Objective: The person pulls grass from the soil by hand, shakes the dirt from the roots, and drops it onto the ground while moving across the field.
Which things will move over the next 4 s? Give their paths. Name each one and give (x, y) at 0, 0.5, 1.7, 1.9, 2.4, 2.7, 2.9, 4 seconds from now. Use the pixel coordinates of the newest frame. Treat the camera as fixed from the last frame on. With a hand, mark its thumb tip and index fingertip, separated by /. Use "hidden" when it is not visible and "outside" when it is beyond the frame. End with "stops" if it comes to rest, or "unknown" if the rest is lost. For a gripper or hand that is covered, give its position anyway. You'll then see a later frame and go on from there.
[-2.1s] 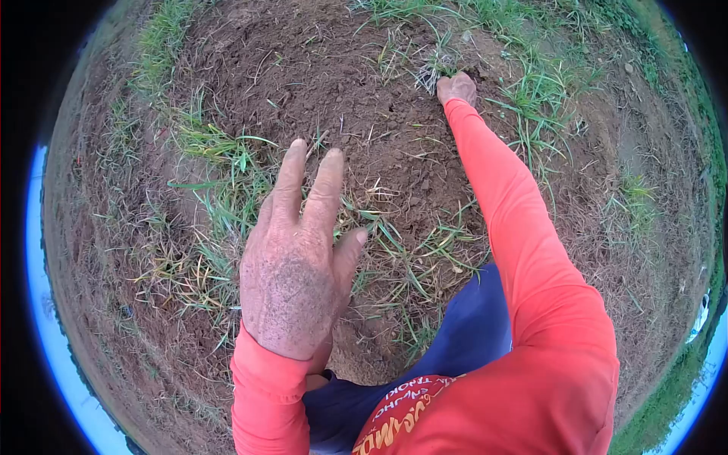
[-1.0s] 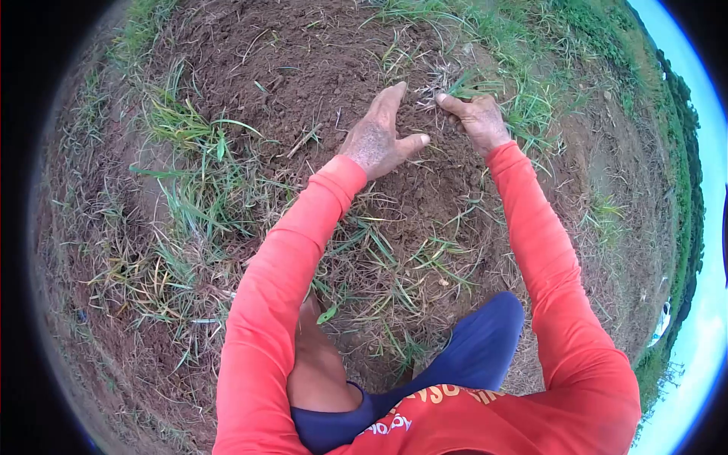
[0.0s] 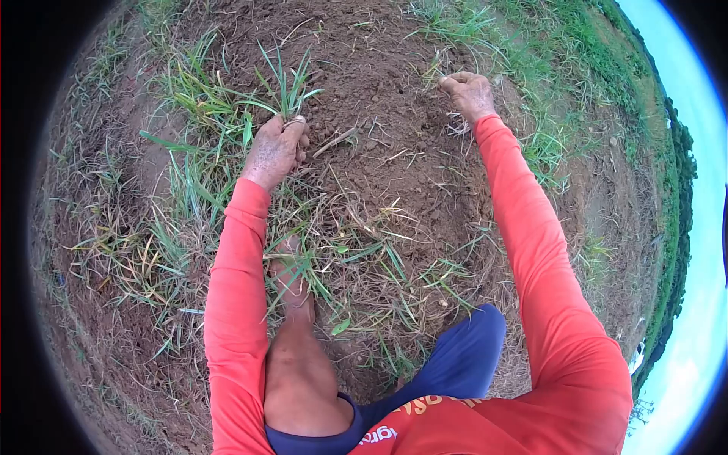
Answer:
green grass tuft: (287, 97) (247, 100) (234, 151) (154, 232) hidden hidden hidden hidden
left hand: (303, 120)/(305, 131) (264, 118)/(269, 129) (249, 173)/(254, 177) (170, 241)/(157, 235) (183, 218)/(168, 214) (185, 208)/(171, 200) (210, 189)/(196, 173) (198, 223)/(188, 213)
right hand: (443, 79)/(446, 80) (414, 76)/(421, 76) (431, 136)/(427, 114) (454, 175)/(455, 162) (462, 157)/(464, 154) (495, 145)/(490, 147) (473, 149)/(479, 146) (386, 215)/(383, 210)

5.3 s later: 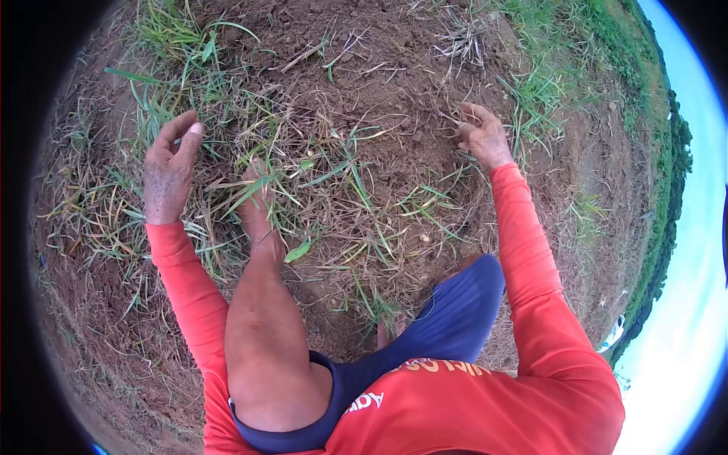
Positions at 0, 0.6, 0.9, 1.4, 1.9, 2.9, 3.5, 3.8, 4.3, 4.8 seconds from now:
long-bladed green grass bunch: (349, 167) (349, 167) (357, 154) (375, 127) (453, 106) (469, 149) (437, 193) (438, 191) (496, 189) (518, 170)
left hand: (197, 126)/(194, 117) (202, 132)/(200, 119) (199, 137)/(198, 126) (197, 139)/(194, 126) (204, 136)/(204, 125) (208, 134)/(207, 124) stops
right hand: (459, 120)/(465, 106) (382, 146)/(379, 131) (367, 155)/(361, 148) (389, 129)/(379, 120) (458, 117)/(462, 110) (459, 157)/(456, 150) (438, 205)/(438, 196) (444, 205)/(440, 198) (484, 201)/(482, 195) (502, 188)/(505, 183)

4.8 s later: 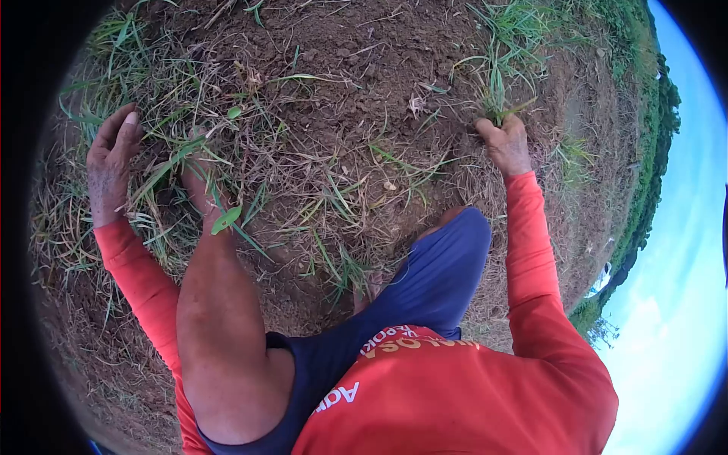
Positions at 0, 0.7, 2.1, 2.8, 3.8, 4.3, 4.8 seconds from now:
long-bladed green grass bunch: (496, 105) (426, 95) (548, 51) hidden hidden hidden hidden
thin green grass sprigs: hidden (397, 164) (397, 164) (397, 164) (397, 164) (380, 160) (458, 114)
right hand: (478, 124)/(482, 119) (423, 112)/(424, 104) (517, 61)/(511, 55) unknown

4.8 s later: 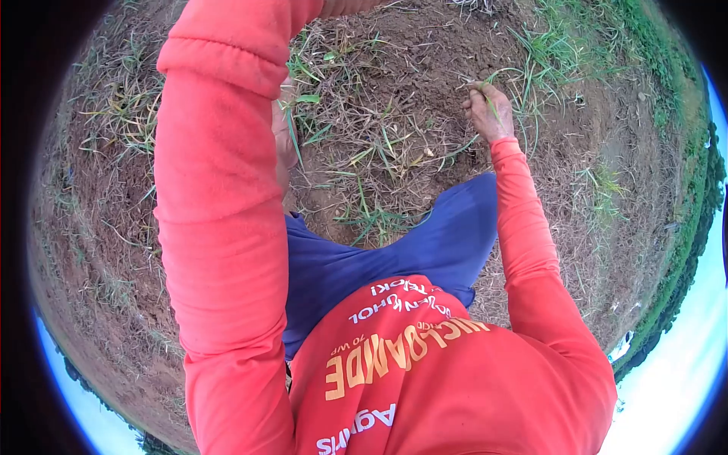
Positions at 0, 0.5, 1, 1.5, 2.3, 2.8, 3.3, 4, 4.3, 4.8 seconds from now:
thin green grass sprigs: (487, 98) (435, 134) (435, 131) (512, 116) (468, 130) (500, 124) (483, 127) (525, 81) (509, 72) (433, 18)
right hand: (466, 93)/(463, 93) (427, 132)/(433, 123) (432, 128)/(436, 126) (492, 103)/(493, 108) (454, 144)/(456, 150) (489, 123)/(490, 125) (482, 130)/(482, 139) (508, 83)/(506, 87) (501, 88)/(501, 89) (393, 10)/(382, 7)

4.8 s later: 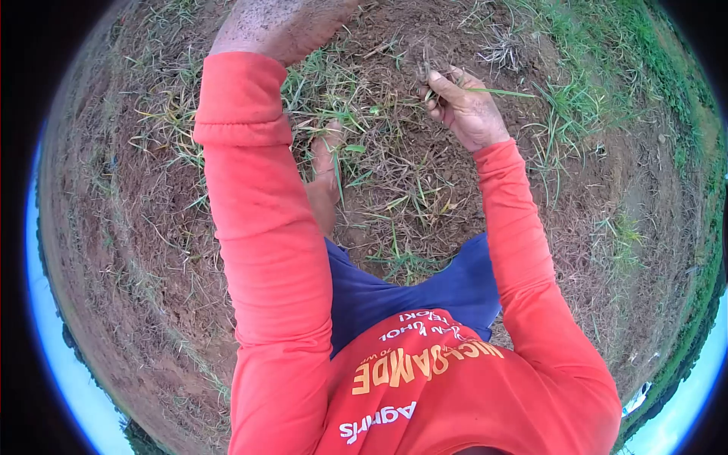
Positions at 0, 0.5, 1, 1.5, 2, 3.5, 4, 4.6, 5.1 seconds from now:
thin green grass sprigs: (461, 91) (375, 108) (375, 108) (375, 108) (375, 108) hidden hidden hidden hidden
dry wispy grass tuft: hidden (408, 167) (410, 168) (426, 169) (501, 105) (494, 67) hidden hidden hidden
green and yellow grass clump: hidden hidden hidden hidden hidden hidden hidden (562, 145) (560, 126)
left hand: outside outside (343, 11)/(325, 5) (338, 20)/(325, 13) (392, 29)/(370, 21) (465, 77)/(454, 70) (198, 81)/(181, 59) (466, 109)/(463, 72) (462, 143)/(468, 110)
right hand: (430, 80)/(421, 75) (427, 150)/(424, 143) (419, 173)/(418, 168) (431, 167)/(431, 163) (488, 114)/(501, 113) (509, 97)/(502, 89) (485, 160)/(487, 166) (506, 157)/(505, 156) (554, 132)/(558, 130)

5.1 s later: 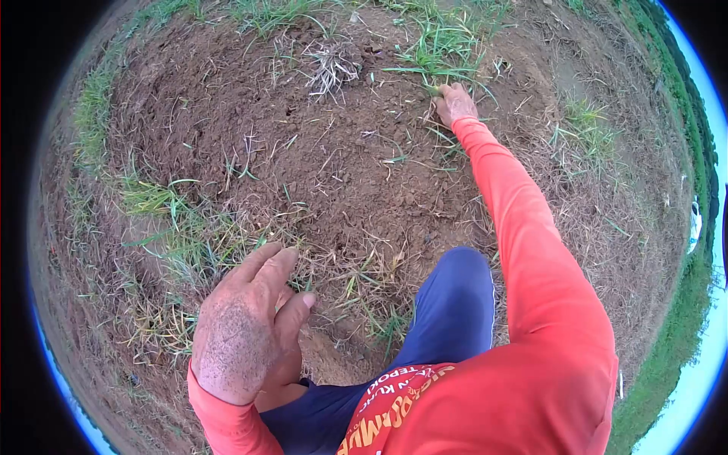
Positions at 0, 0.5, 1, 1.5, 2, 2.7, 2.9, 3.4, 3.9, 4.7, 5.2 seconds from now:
green and yellow grass clump: (439, 91) (439, 91) (471, 88) (438, 78) (320, 135) (264, 201) (263, 213) (246, 223) (213, 249) (217, 234) (197, 273)
thin green grass sprigs: hidden hidden hidden hidden (432, 209) (432, 209) (439, 201) (419, 199) (431, 205) (429, 211) (428, 232)
left hand: (303, 301)/(286, 254) (279, 294)/(258, 250) (289, 292)/(265, 248) (319, 260)/(294, 223) (322, 152)/(314, 143) (251, 189)/(243, 184) (254, 215)/(249, 210) (238, 210)/(236, 210) (211, 219)/(217, 219) (229, 238)/(226, 229) (221, 245)/(216, 240)
right hand: (440, 99)/(443, 93) (443, 101)/(446, 98) (467, 87)/(473, 82) (434, 102)/(439, 101) (376, 123)/(368, 105) (441, 156)/(443, 150) (442, 141)/(444, 138) (421, 158)/(434, 161) (421, 164)/(431, 170) (421, 168)/(424, 165) (429, 164)/(443, 162)

